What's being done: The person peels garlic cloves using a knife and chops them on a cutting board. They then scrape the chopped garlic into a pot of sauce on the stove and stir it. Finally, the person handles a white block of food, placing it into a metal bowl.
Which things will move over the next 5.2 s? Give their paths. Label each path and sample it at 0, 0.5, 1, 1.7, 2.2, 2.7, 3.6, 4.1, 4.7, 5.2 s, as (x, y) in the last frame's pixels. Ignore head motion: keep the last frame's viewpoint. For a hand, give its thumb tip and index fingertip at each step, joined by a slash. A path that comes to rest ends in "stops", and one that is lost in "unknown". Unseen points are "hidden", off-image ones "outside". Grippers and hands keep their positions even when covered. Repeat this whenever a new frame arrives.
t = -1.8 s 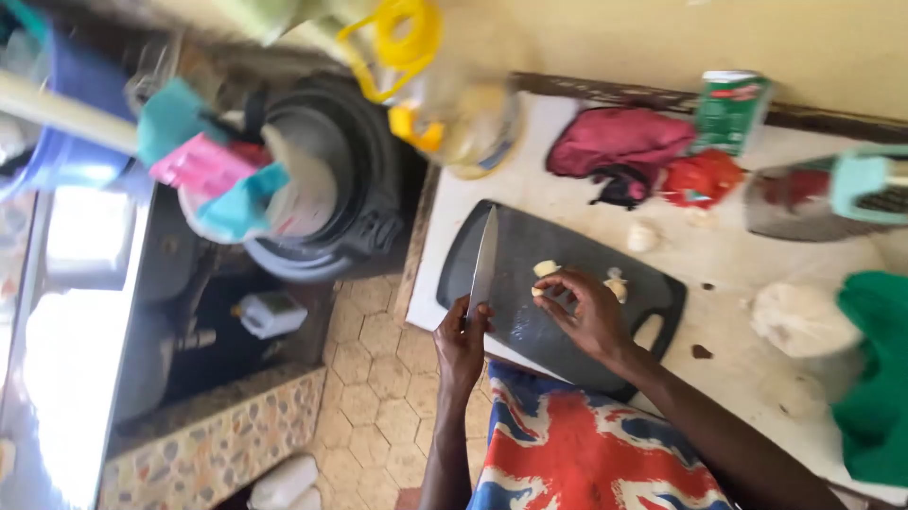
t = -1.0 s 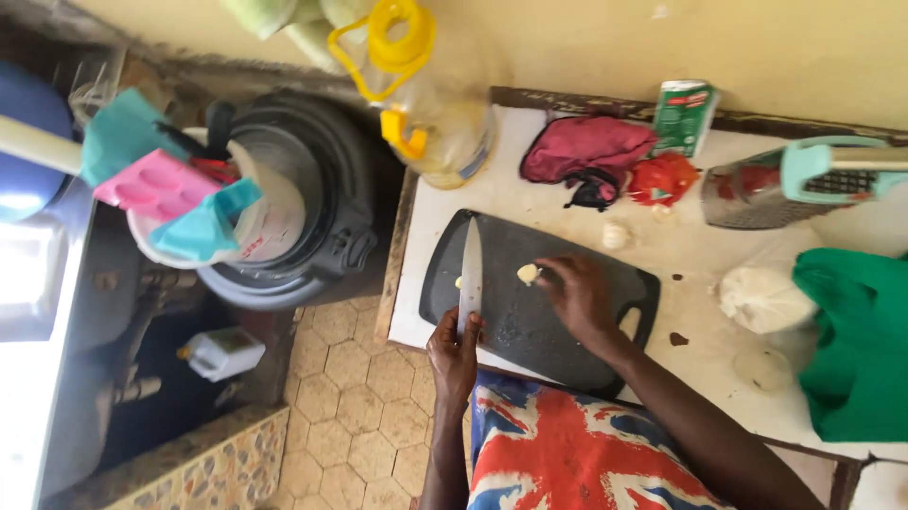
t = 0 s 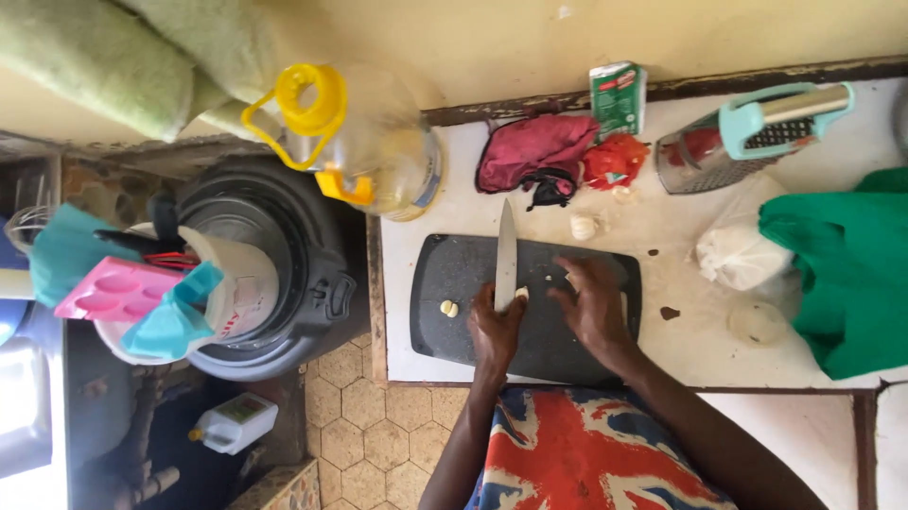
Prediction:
kitchen knife: (505, 259) (560, 250) (618, 234) (667, 231) (676, 230) (661, 233) (711, 242) (607, 179) (662, 209) (649, 204)
tapered garlic clove: (582, 278) (589, 271) (630, 278) (661, 287) (684, 278) (666, 275) (689, 277) (664, 244) (665, 253) (667, 252)
left hand: (528, 299)/(510, 290) (581, 285)/(562, 283) (642, 284)/(618, 281) (679, 291)/(646, 288) (681, 279)/(656, 292) (664, 272)/(653, 303) (699, 282)/(658, 293) (620, 232)/(601, 212) (670, 252)/(648, 254) (652, 246)/(651, 274)
right hand: (550, 290)/(556, 259) (587, 284)/(587, 262) (638, 283)/(634, 264) (676, 290)/(661, 274) (677, 286)/(670, 271) (667, 283)/(665, 269) (663, 266)/(665, 254) (664, 255)/(660, 237) (668, 260)/(663, 243) (660, 262)/(661, 238)

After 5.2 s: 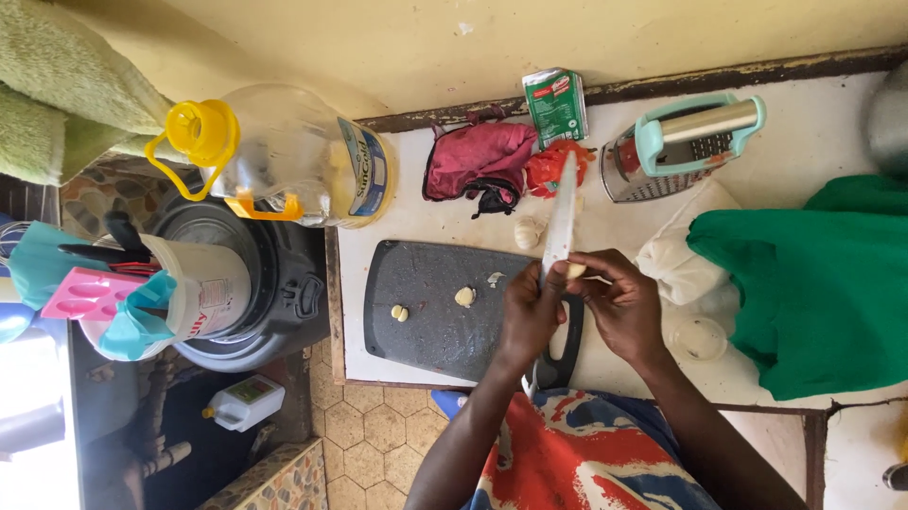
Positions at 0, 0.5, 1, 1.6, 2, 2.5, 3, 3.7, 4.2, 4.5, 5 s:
kitchen knife: (560, 221) (582, 226) (537, 198) (547, 209) (567, 218) (591, 234) (568, 230) (565, 221) (569, 223) (615, 254) (568, 189)
tapered garlic clove: (575, 271) (580, 251) (585, 234) (571, 257) (578, 260) (577, 267) (576, 274) (575, 262) (573, 270) (600, 283) (605, 243)
left hand: (560, 264)/(564, 291) (579, 269)/(557, 288) (557, 245)/(541, 257) (561, 259)/(548, 256) (574, 270)/(560, 281) (580, 278)/(553, 295) (567, 272)/(546, 293) (570, 271)/(558, 284) (568, 266)/(549, 289) (597, 290)/(565, 297) (564, 222)/(557, 244)
right hand: (569, 280)/(570, 256) (583, 262)/(579, 254) (584, 246)/(588, 223) (582, 260)/(576, 244) (583, 270)/(577, 247) (584, 277)/(582, 262) (581, 275)/(573, 259) (583, 266)/(571, 248) (582, 277)/(576, 264) (584, 273)/(576, 271) (614, 246)/(608, 242)

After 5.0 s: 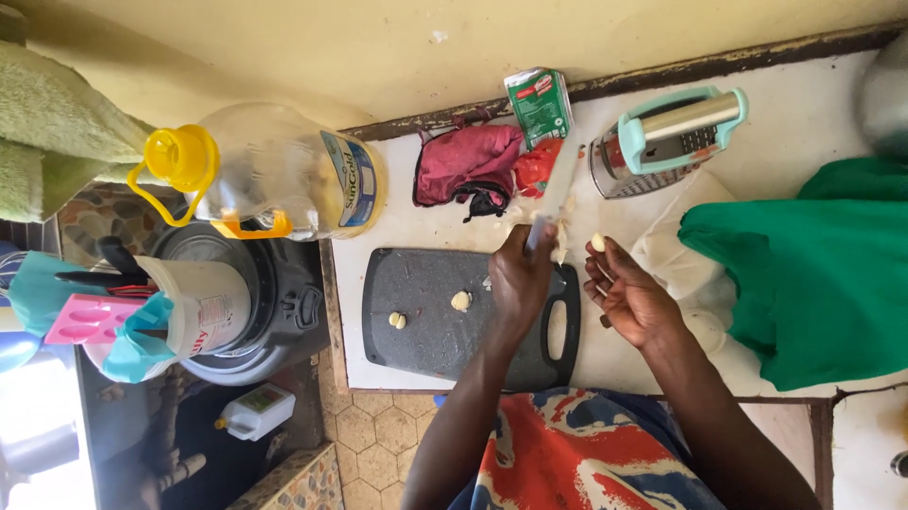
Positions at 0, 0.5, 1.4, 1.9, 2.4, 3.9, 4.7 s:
kitchen knife: (555, 191) (518, 239) (447, 270) (455, 276) (491, 264) (565, 249) (556, 238)
tapered garlic clove: (597, 242) (524, 276) (412, 328) stops
plump garlic clove: (460, 302) (460, 302) (467, 298) (498, 307) (519, 291) (569, 266) (570, 262)
left hand: (552, 226)/(548, 247) (543, 286)/(529, 287) (471, 302)/(451, 294) (490, 305)/(478, 308) (508, 310)/(494, 314) (569, 272)/(558, 302) (555, 257)/(546, 295)
right hand: (606, 245)/(601, 240) (552, 290)/(553, 275) (506, 324)/(502, 305) (493, 306)/(489, 294) (527, 293)/(519, 280) (579, 272)/(582, 258) (568, 272)/(574, 247)

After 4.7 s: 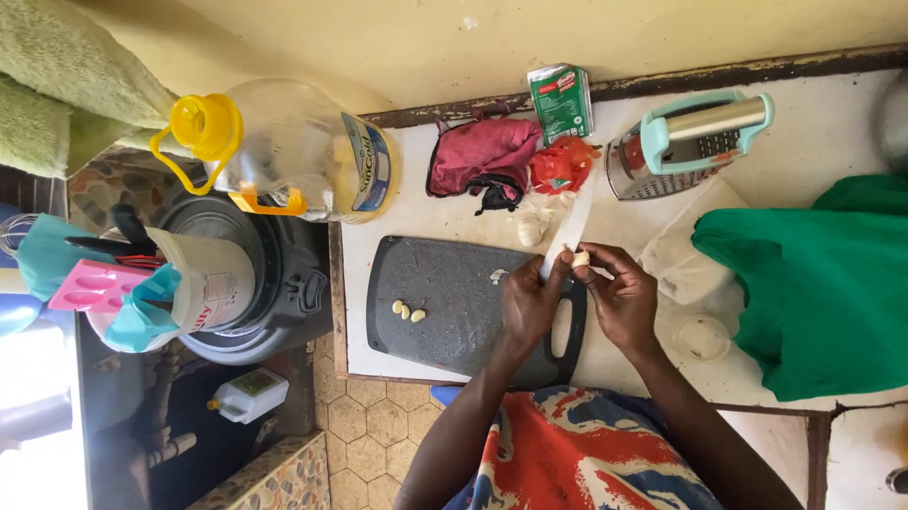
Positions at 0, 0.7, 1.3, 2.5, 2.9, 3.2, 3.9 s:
kitchen knife: (569, 234) (588, 240) (542, 221) (539, 235) (532, 239) (519, 243) (516, 247)
plump garlic clove: (580, 259) (588, 271) (574, 265) (561, 288) (549, 290) (531, 294) hidden
left hand: (567, 252)/(554, 290) (581, 266)/(562, 289) (559, 255)/(549, 266) (561, 278)/(550, 286) (540, 274)/(545, 290) (525, 277)/(531, 292) (525, 290)/(520, 293)
right hand: (578, 269)/(585, 244) (582, 274)/(588, 257) (571, 277)/(574, 258) (563, 287)/(565, 273) (561, 296)/(556, 278) (547, 297)/(543, 279) (530, 299)/(529, 282)

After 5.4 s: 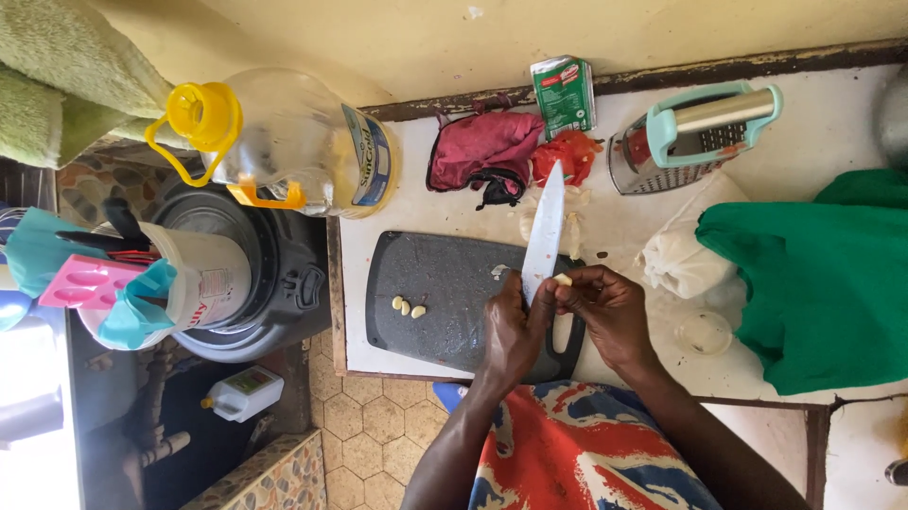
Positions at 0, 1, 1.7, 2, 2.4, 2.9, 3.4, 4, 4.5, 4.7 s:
kitchen knife: (543, 235) (565, 207) (393, 277) (393, 276) (457, 256) (504, 240) (534, 235) (491, 239) (400, 290) (365, 313)
plump garlic clove: hidden hidden hidden (395, 305) (415, 299) stops
small garlic piece: (563, 280) (586, 266) (524, 288) (524, 288) (524, 288) (531, 280) (551, 280) (570, 228) hidden hidden
left hand: (547, 283)/(538, 299) (581, 264)/(565, 254) (419, 302)/(407, 306) (418, 304)/(400, 303) (486, 296)/(464, 292) (522, 279)/(511, 278) (544, 283)/(535, 278) (505, 286)/(499, 284) (418, 325)/(419, 329) (379, 350)/(380, 345)
right hand: (561, 291)/(563, 276) (582, 274)/(582, 253) (552, 280)/(543, 255) (567, 260)/(566, 252) (542, 288)/(532, 274) (529, 286)/(530, 267) (559, 277)/(552, 267) (568, 233)/(575, 219) (572, 238)/(568, 215) (556, 278)/(552, 257)

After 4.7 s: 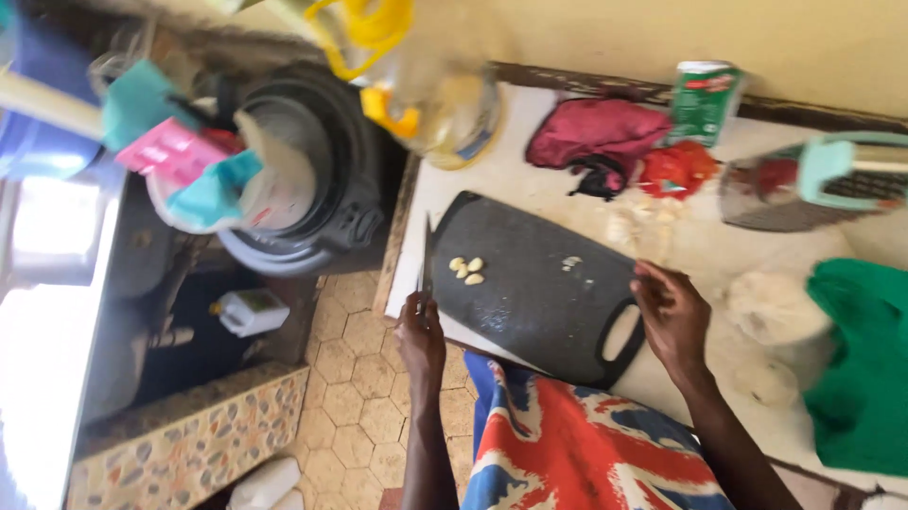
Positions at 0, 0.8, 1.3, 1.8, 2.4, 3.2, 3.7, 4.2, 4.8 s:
kitchen knife: (427, 262) (430, 273) (455, 281) (493, 286) (490, 293) (489, 286) (497, 286) (478, 281) (487, 273)
plump garlic clove: (475, 265) (475, 265) (506, 266) hidden hidden hidden hidden (509, 271) (524, 289)
left hand: (430, 302)/(432, 298) (426, 312)/(428, 291) (438, 339)/(443, 303) (480, 330)/(476, 300) (474, 328)/(465, 356) (474, 323)/(461, 355) (464, 326)/(469, 346) (463, 348)/(476, 349) (476, 343)/(475, 309)
right hand: (636, 285)/(639, 263) (495, 271)/(489, 255) (504, 272)/(516, 262) (540, 254)/(548, 238) (501, 209)/(521, 190) (498, 203)/(507, 194) (533, 203)/(533, 190) (515, 277)/(509, 263) (550, 279)/(573, 247)

